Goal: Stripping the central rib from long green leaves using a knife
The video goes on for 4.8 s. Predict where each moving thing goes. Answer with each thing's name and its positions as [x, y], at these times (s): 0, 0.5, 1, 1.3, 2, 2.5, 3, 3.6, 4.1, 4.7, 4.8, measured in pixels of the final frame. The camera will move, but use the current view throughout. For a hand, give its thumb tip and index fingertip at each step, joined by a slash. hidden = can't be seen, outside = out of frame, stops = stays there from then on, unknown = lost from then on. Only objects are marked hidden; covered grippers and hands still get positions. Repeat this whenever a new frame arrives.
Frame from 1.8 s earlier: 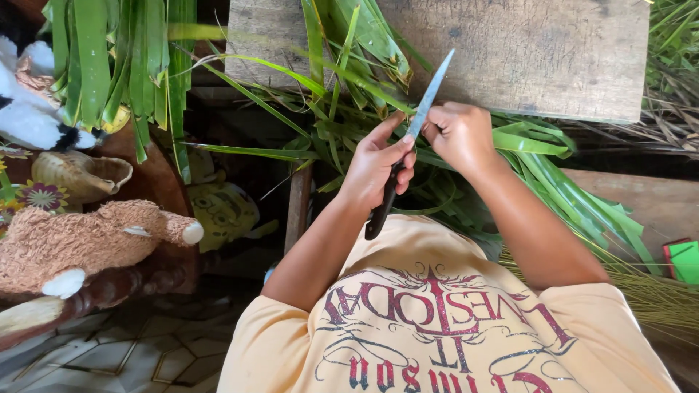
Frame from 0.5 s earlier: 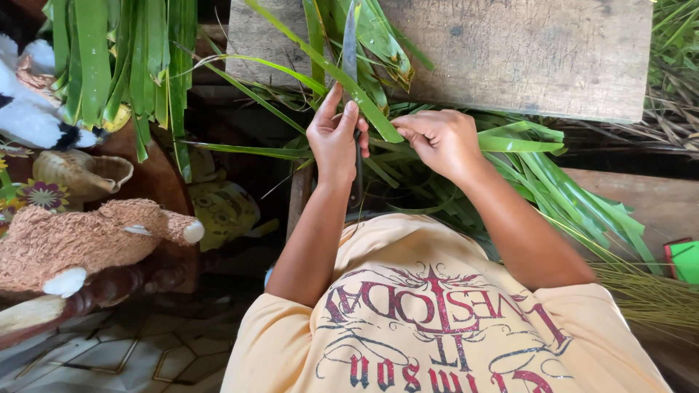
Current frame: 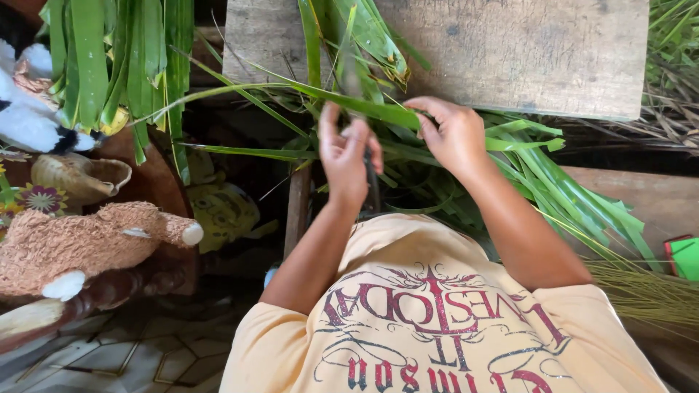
knife with black handle: [358, 115] [268, 98] [413, 133] [403, 122] [366, 106] [319, 99] [375, 103] [363, 109] [420, 143] [382, 112] [377, 110]
long green leaf with central rib: [349, 104] [354, 106] [335, 75] [348, 69] [362, 94] [357, 106] [369, 96] [367, 100] [366, 85] [358, 90] [356, 92]
left hand: [361, 122]/[337, 100] [265, 101]/[246, 80] [411, 142]/[402, 109] [400, 133]/[394, 111] [365, 114]/[357, 94] [317, 100]/[303, 82] [374, 113]/[367, 86] [364, 113]/[357, 91] [420, 143]/[415, 118] [383, 123]/[379, 108] [379, 122]/[375, 107]
right hand: [416, 116]/[407, 106] [442, 137]/[441, 137] [413, 116]/[423, 123] [411, 125]/[418, 132] [422, 129]/[408, 122] [434, 130]/[416, 119] [421, 161]/[413, 123] [441, 158]/[444, 163] [431, 134]/[439, 142] [421, 140]/[420, 140] [420, 142]/[418, 135]

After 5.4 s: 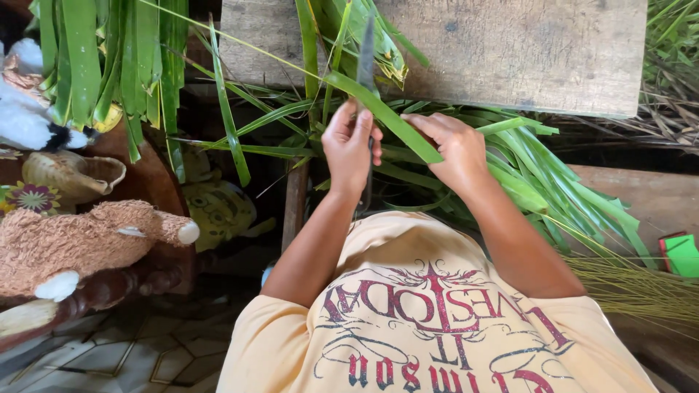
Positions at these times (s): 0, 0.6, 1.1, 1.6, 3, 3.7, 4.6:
knife with black handle: [365, 107] [388, 115] [343, 100] [403, 126] [379, 108] [413, 130] [391, 111]
long green leaf with central rib: [352, 92] [356, 90] [360, 100] [361, 86] [367, 86] [494, 99] [456, 122]
left hand: [365, 113]/[364, 98] [389, 123]/[378, 94] [341, 103]/[334, 84] [402, 133]/[398, 107] [377, 115]/[374, 95] [410, 141]/[393, 99] [388, 125]/[389, 108]
right hand: [418, 140]/[401, 120] [422, 127]/[410, 115] [434, 155]/[433, 152] [434, 136]/[435, 137] [425, 137]/[421, 137] [462, 105]/[463, 100] [445, 122]/[441, 105]

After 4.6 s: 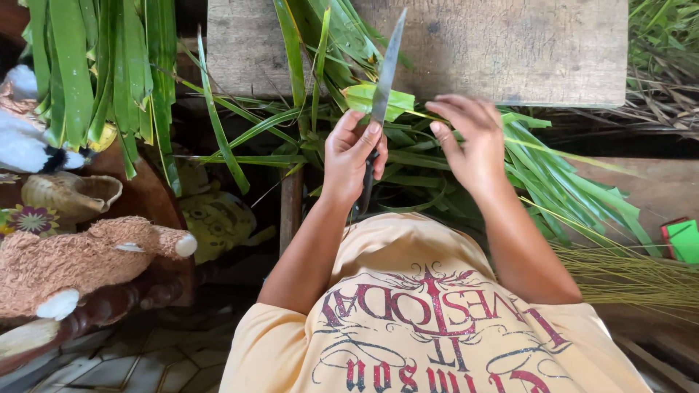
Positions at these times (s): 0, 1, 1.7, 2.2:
knife with black handle: [378, 112] [364, 109] [347, 103] [395, 127]
long green leaf with central rib: [442, 120] [455, 146] [454, 153] [454, 154]
left hand: [375, 127]/[375, 110] [364, 115]/[331, 83] [345, 104]/[340, 81] [395, 134]/[398, 115]
right hand: [431, 121]/[426, 104] [430, 131]/[422, 129] [422, 137]/[412, 136] [415, 132]/[410, 137]

